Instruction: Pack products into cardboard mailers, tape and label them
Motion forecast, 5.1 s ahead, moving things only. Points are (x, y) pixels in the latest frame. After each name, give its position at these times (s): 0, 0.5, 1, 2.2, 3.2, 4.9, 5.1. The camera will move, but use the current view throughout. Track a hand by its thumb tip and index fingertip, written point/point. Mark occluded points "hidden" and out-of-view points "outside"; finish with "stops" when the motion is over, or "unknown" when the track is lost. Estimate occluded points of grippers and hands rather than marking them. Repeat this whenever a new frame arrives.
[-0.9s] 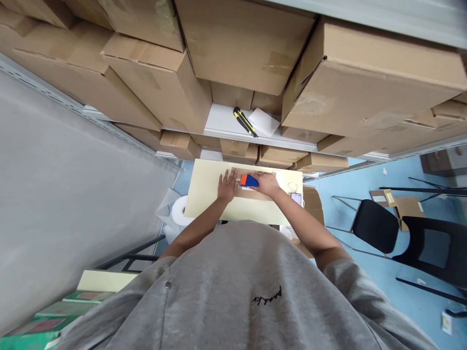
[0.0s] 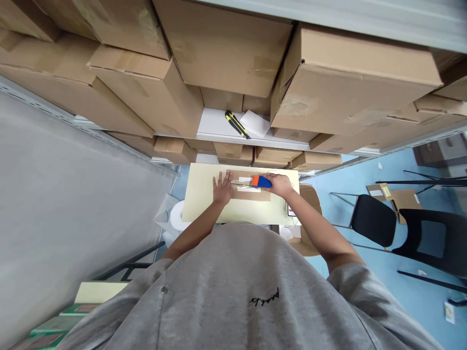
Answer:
blue and orange tape dispenser: (262, 182) (266, 184) (278, 185) (285, 187) (281, 187) (274, 192) (284, 203)
left hand: (231, 185)/(232, 173) (232, 186)/(232, 173) (240, 186)/(244, 172) (254, 202)/(265, 179) (253, 201)/(266, 179) (247, 201)/(262, 182) (247, 201)/(262, 182)
right hand: (261, 189)/(261, 176) (268, 191)/(268, 178) (279, 191)/(279, 178) (285, 194)/(285, 181) (285, 193)/(281, 181) (276, 197)/(276, 185) (277, 200)/(275, 191)

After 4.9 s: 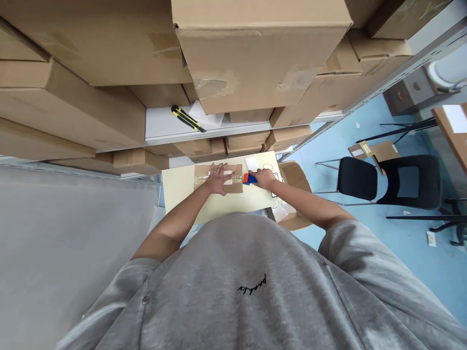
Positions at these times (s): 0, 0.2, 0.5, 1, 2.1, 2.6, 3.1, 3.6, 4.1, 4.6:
blue and orange tape dispenser: (250, 179) (262, 187) (251, 181) (254, 177) (241, 172) (235, 174) (222, 173) (209, 174) stops
left hand: (225, 195)/(236, 172) (225, 195)/(235, 172) (227, 198)/(239, 174) (235, 194)/(245, 170) (226, 174)/(225, 178) (219, 175)/(215, 179) (183, 177)/(178, 182) (178, 179)/(176, 185) (190, 177)/(188, 183) (190, 181)/(188, 181)
right hand: (252, 183)/(251, 171) (254, 186)/(252, 178) (255, 184)/(253, 177) (255, 183)/(258, 173) (240, 181)/(240, 166) (235, 183)/(235, 168) (222, 181)/(224, 167) (209, 181)/(213, 168) stops

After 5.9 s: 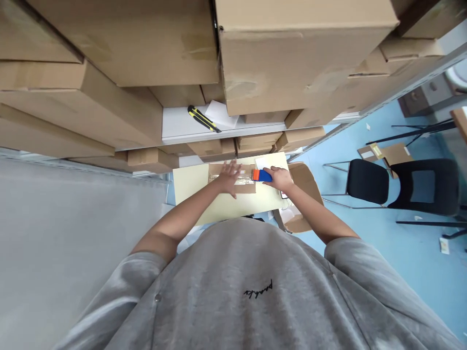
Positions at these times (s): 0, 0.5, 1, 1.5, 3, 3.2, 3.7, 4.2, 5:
blue and orange tape dispenser: (262, 175) (268, 175) (262, 181) (262, 179) (250, 177) (254, 177) (257, 175) (238, 181) (254, 176)
brown cardboard mailer box: (232, 179) (236, 178) (219, 182) (224, 180) (215, 183) (213, 183) (225, 182) stops
left hand: (237, 199)/(241, 166) (242, 195)/(253, 169) (227, 200)/(234, 173) (238, 197)/(245, 167) (226, 201)/(224, 169) (224, 201)/(224, 169) (233, 198)/(237, 167) (212, 208)/(210, 180) (225, 203)/(220, 174)
right hand: (263, 183)/(263, 170) (270, 182)/(270, 170) (262, 190)/(263, 176) (262, 186)/(264, 172) (251, 185)/(250, 169) (254, 184)/(253, 169) (257, 183)/(257, 167) (241, 187)/(237, 174) (255, 182)/(253, 169)

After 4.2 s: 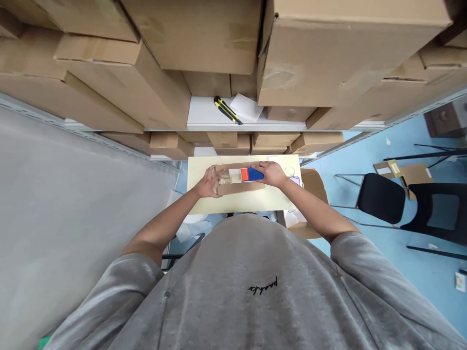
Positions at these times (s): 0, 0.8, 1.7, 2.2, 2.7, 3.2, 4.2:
blue and orange tape dispenser: (252, 174) (268, 172) (276, 169) (273, 164) (245, 171) (248, 170) (262, 166)
left hand: (223, 197)/(225, 170) (236, 195)/(235, 166) (248, 190)/(255, 161) (244, 190)/(245, 161) (231, 196)/(225, 168) (228, 191)/(218, 162) (242, 189)/(244, 156)
right hand: (254, 181)/(252, 167) (269, 178)/(268, 165) (275, 177)/(275, 162) (274, 171)/(274, 155) (249, 176)/(243, 160) (251, 175)/(248, 160) (263, 174)/(262, 158)

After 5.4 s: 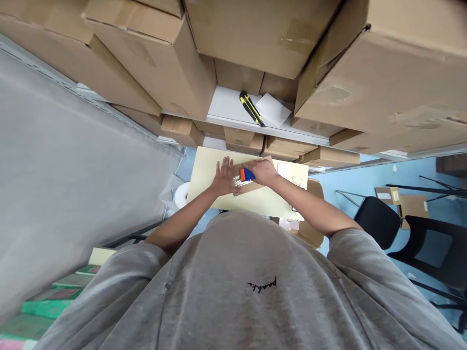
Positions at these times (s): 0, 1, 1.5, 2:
blue and orange tape dispenser: (247, 174) (249, 171) (250, 172) (257, 167)
left hand: (242, 191)/(232, 162) (244, 186)/(240, 158) stops
right hand: (252, 178)/(245, 166) (256, 173)/(251, 164) (256, 173)/(254, 168) (243, 182)/(238, 166)

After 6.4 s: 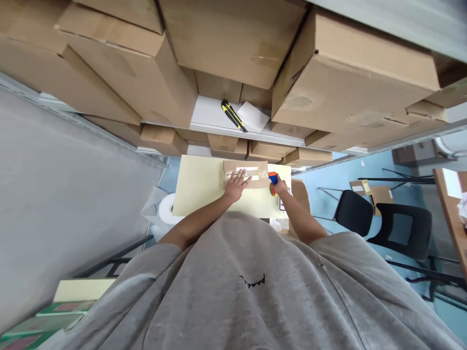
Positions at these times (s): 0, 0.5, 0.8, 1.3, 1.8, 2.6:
blue and orange tape dispenser: (273, 181) (270, 183) (268, 183) (268, 184) (262, 181) (257, 186)
brown cardboard mailer box: (246, 175) (247, 174) (249, 174) (241, 178) (230, 183) (233, 183)
left hand: (239, 190)/(251, 176) (243, 189)/(250, 174) (244, 189)/(243, 164) (236, 197)/(228, 170) (235, 196)/(218, 182) (243, 189)/(232, 174)
right hand: (271, 184)/(278, 176) (268, 183)/(276, 179) (267, 184)/(273, 180) (265, 187)/(274, 182) (260, 189)/(267, 178) (264, 182)/(267, 177)

